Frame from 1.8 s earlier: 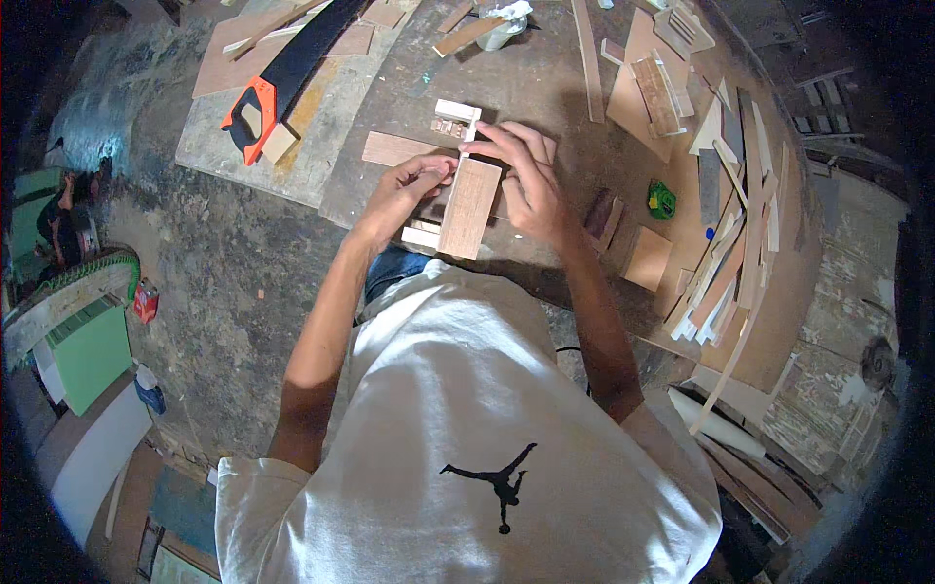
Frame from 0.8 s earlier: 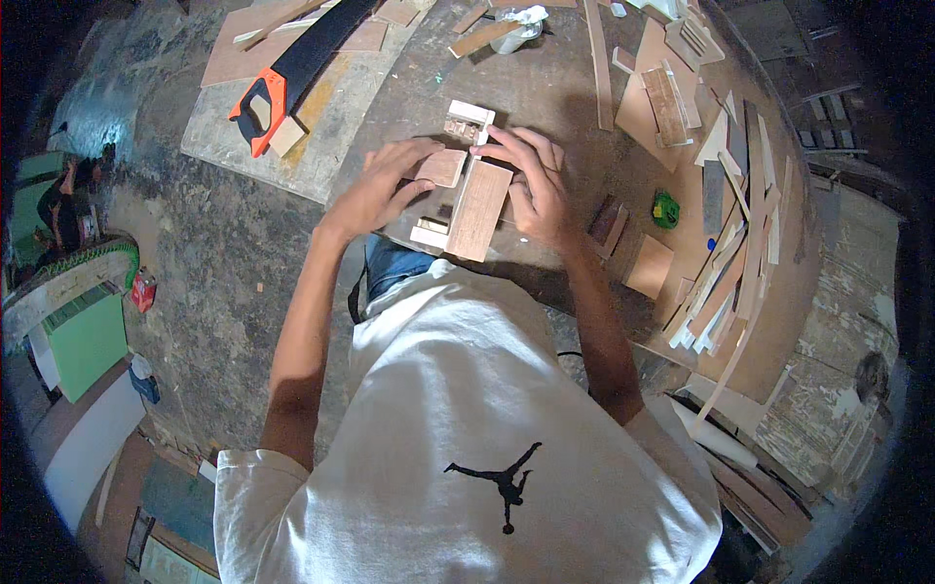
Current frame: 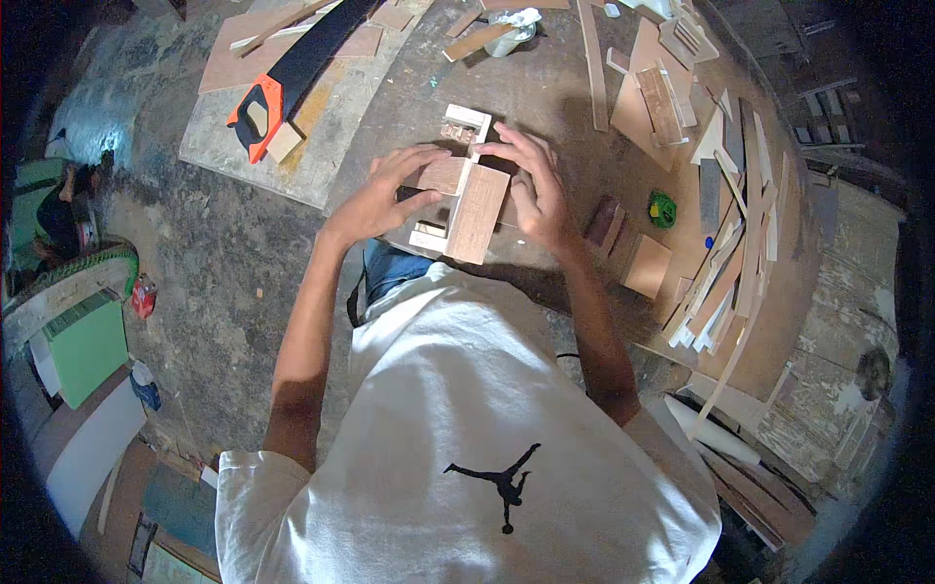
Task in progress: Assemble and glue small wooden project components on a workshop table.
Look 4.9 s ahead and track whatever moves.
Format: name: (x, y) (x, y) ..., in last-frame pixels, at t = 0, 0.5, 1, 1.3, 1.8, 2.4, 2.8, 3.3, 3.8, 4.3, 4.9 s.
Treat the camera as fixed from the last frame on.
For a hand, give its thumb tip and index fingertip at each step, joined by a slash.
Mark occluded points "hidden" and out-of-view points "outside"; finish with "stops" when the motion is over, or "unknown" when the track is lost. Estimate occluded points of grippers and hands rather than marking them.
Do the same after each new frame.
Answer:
left hand: (439, 198)/(446, 156) (435, 203)/(443, 156) (366, 171)/(368, 159) (364, 187)/(366, 184) (392, 221)/(397, 208) (451, 256)/(446, 245) stops
right hand: (518, 181)/(501, 131) (552, 173)/(565, 143) (580, 191)/(584, 167) (572, 206)/(578, 179) (514, 205)/(510, 171) (479, 265)/(474, 177) (484, 259)/(472, 180) (484, 258)/(469, 179) (483, 259)/(467, 181) (483, 260)/(466, 182) (473, 247)/(468, 190)

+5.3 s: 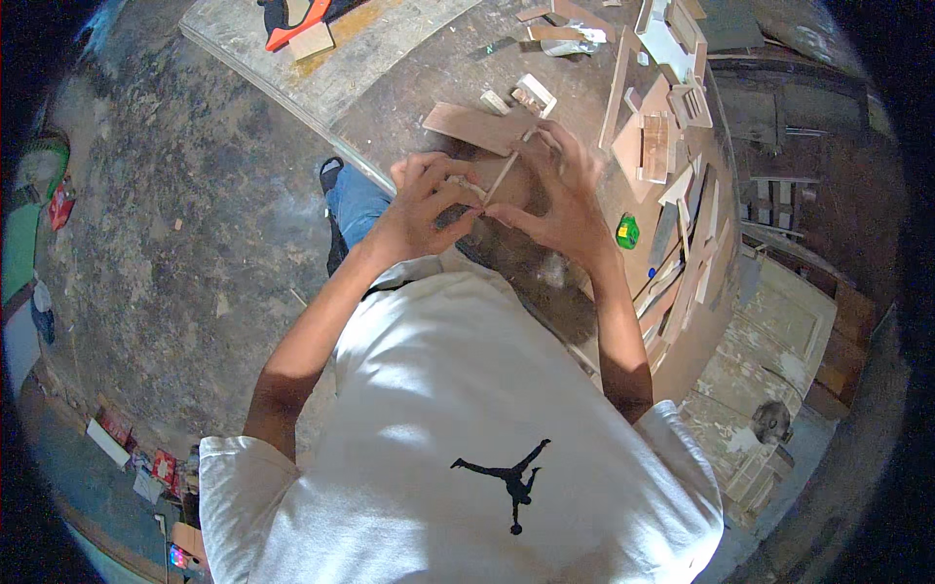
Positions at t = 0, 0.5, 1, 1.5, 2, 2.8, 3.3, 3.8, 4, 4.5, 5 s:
right hand: (497, 210)/(514, 151) (495, 213)/(505, 166) (512, 190)/(530, 142) (541, 165)/(541, 142) (539, 159)/(537, 140) (539, 159)/(538, 142) (534, 161)/(536, 143) (524, 163)/(533, 142) stops

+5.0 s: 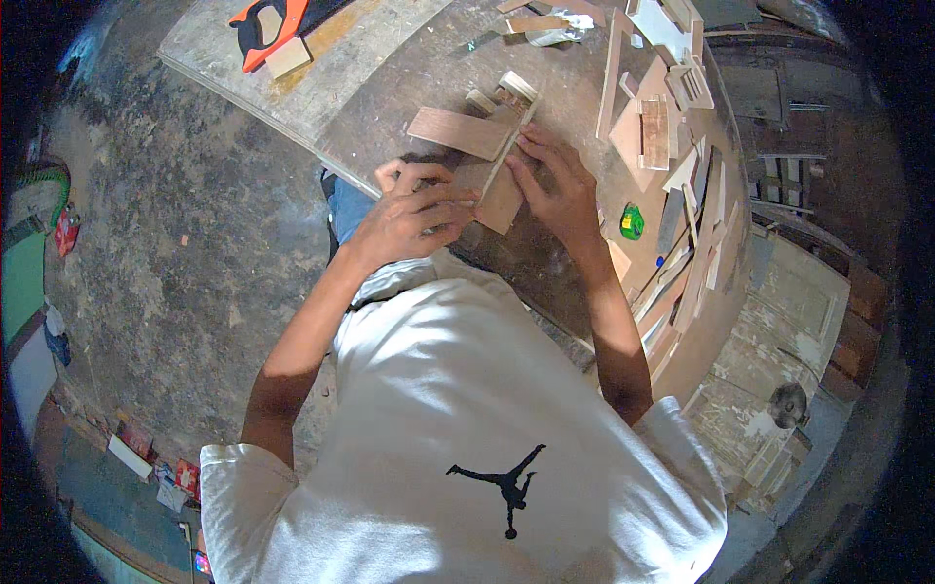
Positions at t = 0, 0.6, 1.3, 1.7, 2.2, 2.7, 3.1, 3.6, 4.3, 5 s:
left hand: (456, 228)/(473, 213) (453, 231)/(471, 215) (449, 233)/(472, 219) (449, 231)/(470, 217) (447, 230)/(468, 217) (450, 229)/(469, 217) (448, 229)/(464, 218) (353, 165)/(364, 148) (485, 258)/(505, 209) (194, 72)/(288, 26)
right hand: (515, 163)/(523, 144) (512, 163)/(522, 145) (516, 165)/(523, 146) (510, 165)/(521, 145) (515, 162)/(524, 138) (519, 161)/(529, 133) (547, 151)/(554, 141) (580, 186)/(580, 180) (405, 316)/(387, 273) (233, 269)/(221, 211)

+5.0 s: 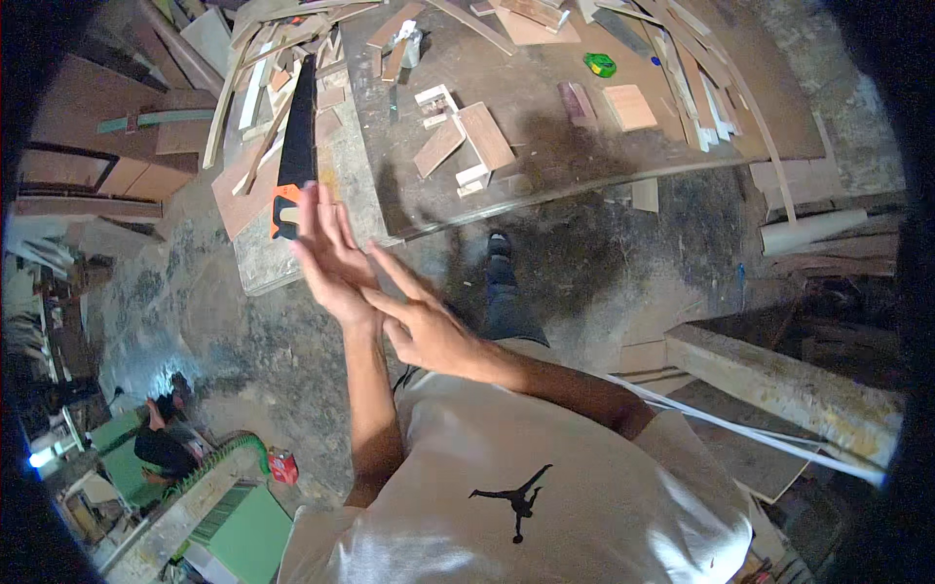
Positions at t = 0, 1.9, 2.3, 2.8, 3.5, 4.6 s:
small plywood rectangle: (327, 121) (327, 121) (327, 121) (327, 121) (336, 101) (445, 53)
left hand: (287, 251)/(305, 198) (277, 274)/(295, 227) (291, 294)/(314, 248) (277, 318)/(298, 276) (332, 117)/(328, 102) (437, 56)/(434, 43)
right hand: (392, 313)/(357, 284) (387, 366)/(355, 323) (367, 402)/(350, 321) (369, 420)/(335, 362) (535, 160)/(539, 174) (470, 56)/(466, 51)

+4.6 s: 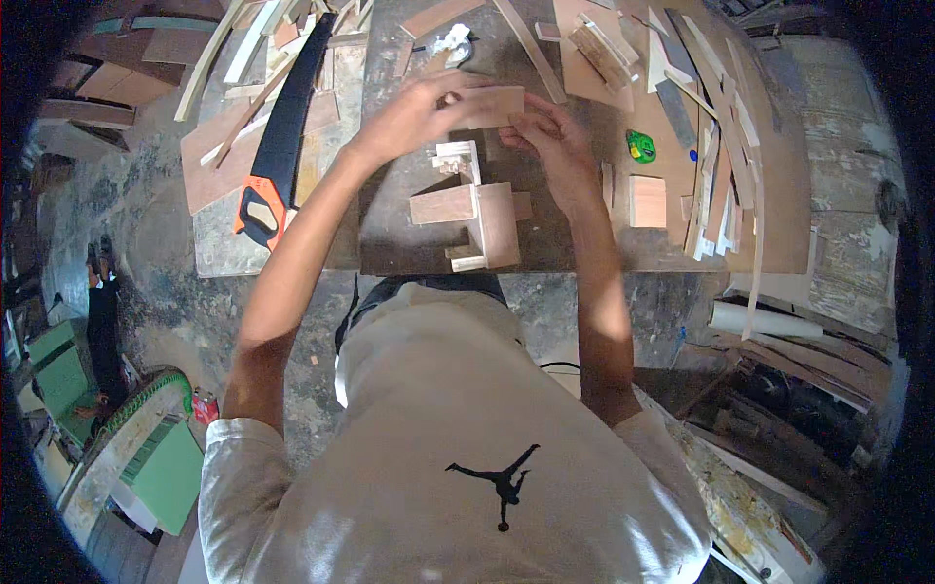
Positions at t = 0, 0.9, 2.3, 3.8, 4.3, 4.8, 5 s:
small plywood rectangle: (494, 105) (499, 139) (496, 157) stops
left hand: (484, 110)/(485, 83) (441, 121)/(446, 113) (484, 137)/(482, 141) (479, 142)/(486, 141) stops
right hand: (521, 119)/(517, 100) (517, 146)/(517, 136) (517, 163)/(516, 153) (515, 165)/(512, 156) (517, 164)/(510, 157) stops

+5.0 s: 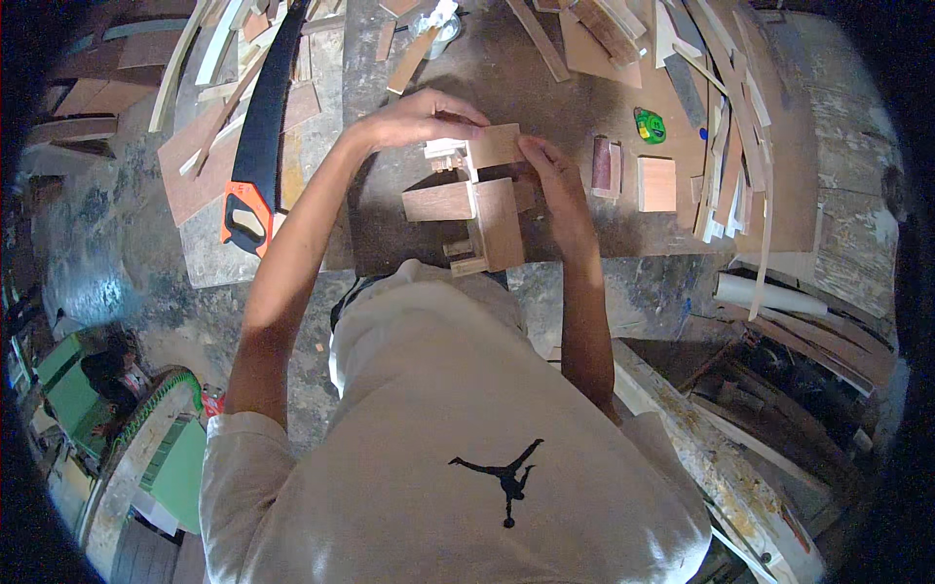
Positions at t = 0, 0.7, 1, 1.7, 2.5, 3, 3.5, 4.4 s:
black pen: hidden hidden (469, 19) (545, 46) (543, 57) (536, 58) (477, 97) (450, 107)
right hand: (525, 148)/(515, 144) (514, 52)/(519, 50) (474, 24)/(470, 7) (544, 58)/(550, 50) (510, 85)/(506, 70) (511, 87)/(508, 71) (480, 126)/(474, 113) (468, 136)/(461, 123)

